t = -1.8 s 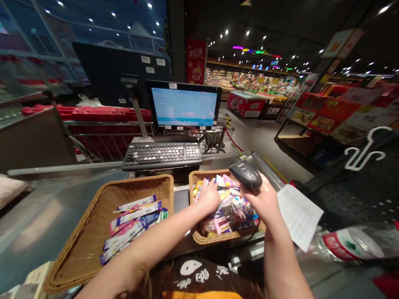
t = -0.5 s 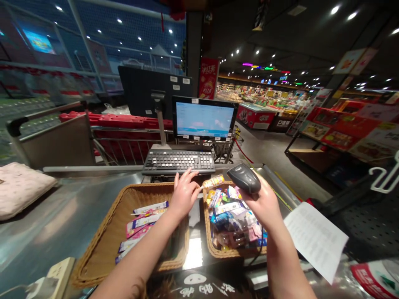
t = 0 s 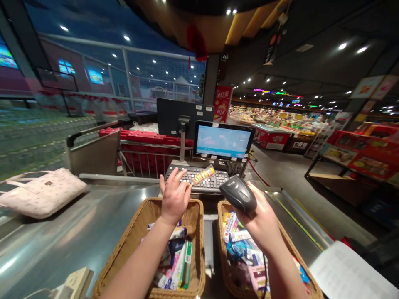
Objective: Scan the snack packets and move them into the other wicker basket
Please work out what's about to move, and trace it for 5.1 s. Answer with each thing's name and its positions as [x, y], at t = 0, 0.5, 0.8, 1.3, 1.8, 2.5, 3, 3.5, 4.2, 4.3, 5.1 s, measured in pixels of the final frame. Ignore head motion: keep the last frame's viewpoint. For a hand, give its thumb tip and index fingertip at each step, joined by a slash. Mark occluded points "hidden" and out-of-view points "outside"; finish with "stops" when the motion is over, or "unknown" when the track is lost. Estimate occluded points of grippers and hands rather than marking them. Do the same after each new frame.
black handheld barcode scanner: [238, 194] [225, 201] [219, 204] [211, 208] [208, 213] [243, 211] [280, 211] [287, 212] [285, 213] [281, 211] [226, 212]
yellow-orange snack stick packet: [203, 175] [192, 175] [189, 179] [182, 198] [176, 218] [175, 225] stops
white snack stick packet with blue ends: hidden hidden hidden hidden hidden hidden hidden hidden [248, 216] [246, 208] [197, 189]
left hand: [189, 186]/[190, 188] [177, 187]/[178, 188] [174, 191]/[175, 193] [167, 207]/[168, 211] [163, 221]/[165, 225] [177, 219]/[179, 211] [236, 228]/[235, 225] [246, 231]/[244, 232] [239, 215]/[238, 220] [237, 210]/[235, 215] [187, 195]/[188, 202]
right hand: [238, 207]/[237, 192] [227, 215]/[221, 199] [222, 219]/[218, 203] [213, 222]/[209, 209] [211, 227]/[208, 214] [242, 225]/[242, 208] [277, 225]/[277, 214] [286, 225]/[284, 214] [283, 225]/[282, 214] [279, 224]/[280, 210] [232, 227]/[225, 212]

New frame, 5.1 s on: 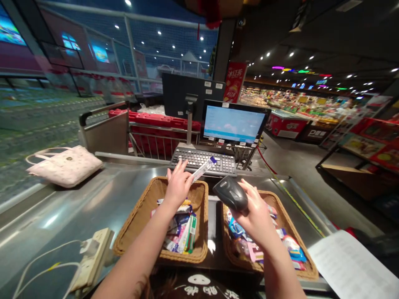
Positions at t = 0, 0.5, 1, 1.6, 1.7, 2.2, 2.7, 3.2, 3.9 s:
black handheld barcode scanner: [231, 194] [214, 197] [207, 197] [199, 197] [199, 197] [201, 198] [226, 198] [271, 202] [291, 204]
white snack stick packet with blue ends: [202, 170] [185, 170] [171, 178] [157, 194] [155, 195] [152, 211] [151, 216] [151, 220] [151, 220]
left hand: [193, 176]/[193, 182] [173, 177]/[175, 183] [159, 185]/[161, 191] [145, 201]/[148, 204] [144, 203]/[146, 206] [143, 211]/[144, 207] [172, 202]/[173, 198] [221, 209]/[220, 203] [236, 209]/[238, 207]
right hand: [236, 208]/[230, 193] [220, 211]/[212, 197] [211, 211]/[205, 199] [202, 212]/[198, 201] [201, 212]/[197, 201] [203, 213]/[199, 201] [227, 212]/[224, 199] [268, 216]/[270, 200] [289, 217]/[291, 200]

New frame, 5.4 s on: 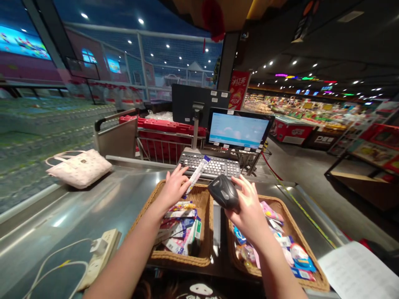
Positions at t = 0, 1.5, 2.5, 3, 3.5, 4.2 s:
black handheld barcode scanner: [224, 192] [224, 199] [296, 205] [315, 211] [314, 213] [267, 198]
white snack stick packet with blue ends: [197, 174] [192, 224] [189, 231] stops
left hand: [191, 181]/[188, 189] [187, 225]/[187, 231] [265, 245]/[264, 234] [282, 240]/[282, 238] [263, 231]/[262, 231] [227, 188]/[229, 185]
right hand: [230, 206]/[226, 193] [230, 214]/[224, 201] [294, 218]/[298, 202] [310, 224]/[315, 209] [309, 225]/[313, 210] [269, 212]/[268, 197]

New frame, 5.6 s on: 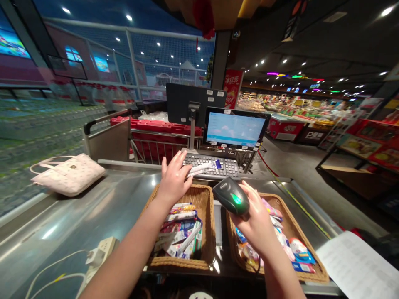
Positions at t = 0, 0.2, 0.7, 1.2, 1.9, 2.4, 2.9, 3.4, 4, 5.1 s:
black handheld barcode scanner: [231, 196] [233, 197] [228, 199] [226, 202] [292, 207] [321, 215] [321, 216] [321, 215] [293, 203] [234, 207]
white snack stick packet with blue ends: [204, 168] [201, 179] [190, 204] [183, 218] [177, 225] [177, 225] [177, 225] [177, 225] hidden hidden
white snack stick packet with blue ends: hidden hidden hidden hidden hidden hidden hidden [276, 222] [258, 193] [206, 182]
left hand: [190, 176]/[192, 172] [188, 187]/[190, 183] [179, 212]/[181, 210] [177, 223]/[178, 217] [240, 225]/[241, 216] [272, 247]/[270, 230] [270, 240]/[269, 238] [264, 224]/[261, 224] [244, 200]/[242, 198] [195, 190]/[196, 188]
right hand: [236, 211]/[231, 194] [236, 213]/[233, 196] [231, 214]/[227, 199] [230, 216]/[226, 200] [288, 220]/[290, 204] [315, 226]/[319, 212] [317, 227]/[321, 211] [317, 228]/[319, 214] [290, 217]/[295, 198] [240, 222]/[233, 205]

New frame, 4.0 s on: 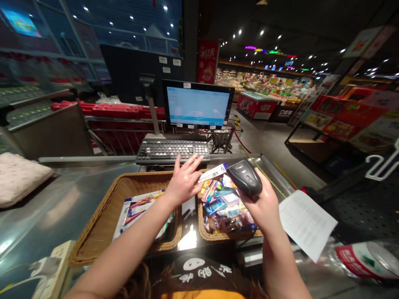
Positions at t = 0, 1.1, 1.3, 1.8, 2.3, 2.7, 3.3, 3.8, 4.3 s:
black handheld barcode scanner: [244, 178] [189, 191] [185, 192] [182, 193] [176, 195] [179, 196] [229, 186] [257, 188] [264, 188]
white snack stick packet with blue ends: [212, 173] [156, 169] [153, 171] [146, 182] [143, 208] [141, 210] [143, 213] stops
left hand: [202, 181]/[201, 180] [148, 180]/[151, 177] [145, 182]/[148, 178] [138, 193]/[140, 191] [135, 215]/[142, 208] [134, 219]/[138, 215] [174, 203]/[176, 195] [230, 226]/[229, 221] [230, 220]/[231, 217]
right hand: [242, 191]/[247, 173] [195, 204]/[187, 189] [191, 206]/[184, 191] [186, 207]/[181, 193] [179, 209]/[175, 196] [181, 209]/[178, 194] [225, 199]/[229, 182] [253, 201]/[255, 186] [259, 201]/[262, 186]

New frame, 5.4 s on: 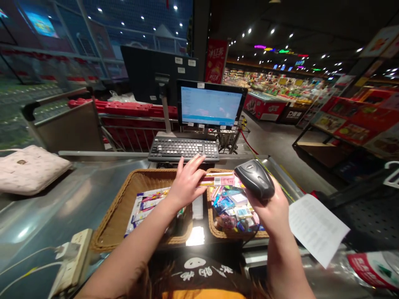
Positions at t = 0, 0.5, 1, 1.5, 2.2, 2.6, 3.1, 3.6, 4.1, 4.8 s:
black handheld barcode scanner: [254, 179] [220, 174] [194, 185] [192, 188] [194, 187] [195, 188] [211, 184] [255, 180] [276, 185] [283, 188]
pink and yellow snack stick packet: [219, 181] [182, 166] [159, 164] [156, 165] [156, 184] [165, 202] [171, 216] [180, 213] [190, 209] [190, 209]
left hand: [204, 184]/[205, 179] [174, 173]/[173, 167] [156, 173]/[154, 166] [153, 173]/[152, 166] [155, 190]/[152, 187] [167, 207]/[165, 201] [178, 203]/[176, 199] [222, 211]/[221, 197] [246, 220]/[246, 212] [242, 212]/[240, 206]
right hand: [248, 191]/[256, 174] [219, 188]/[220, 169] [200, 199]/[192, 183] [198, 202]/[190, 187] [199, 201]/[193, 186] [200, 202]/[195, 187] [213, 199]/[210, 182] [250, 195]/[254, 178] [270, 197]/[275, 181] [279, 200]/[283, 184]

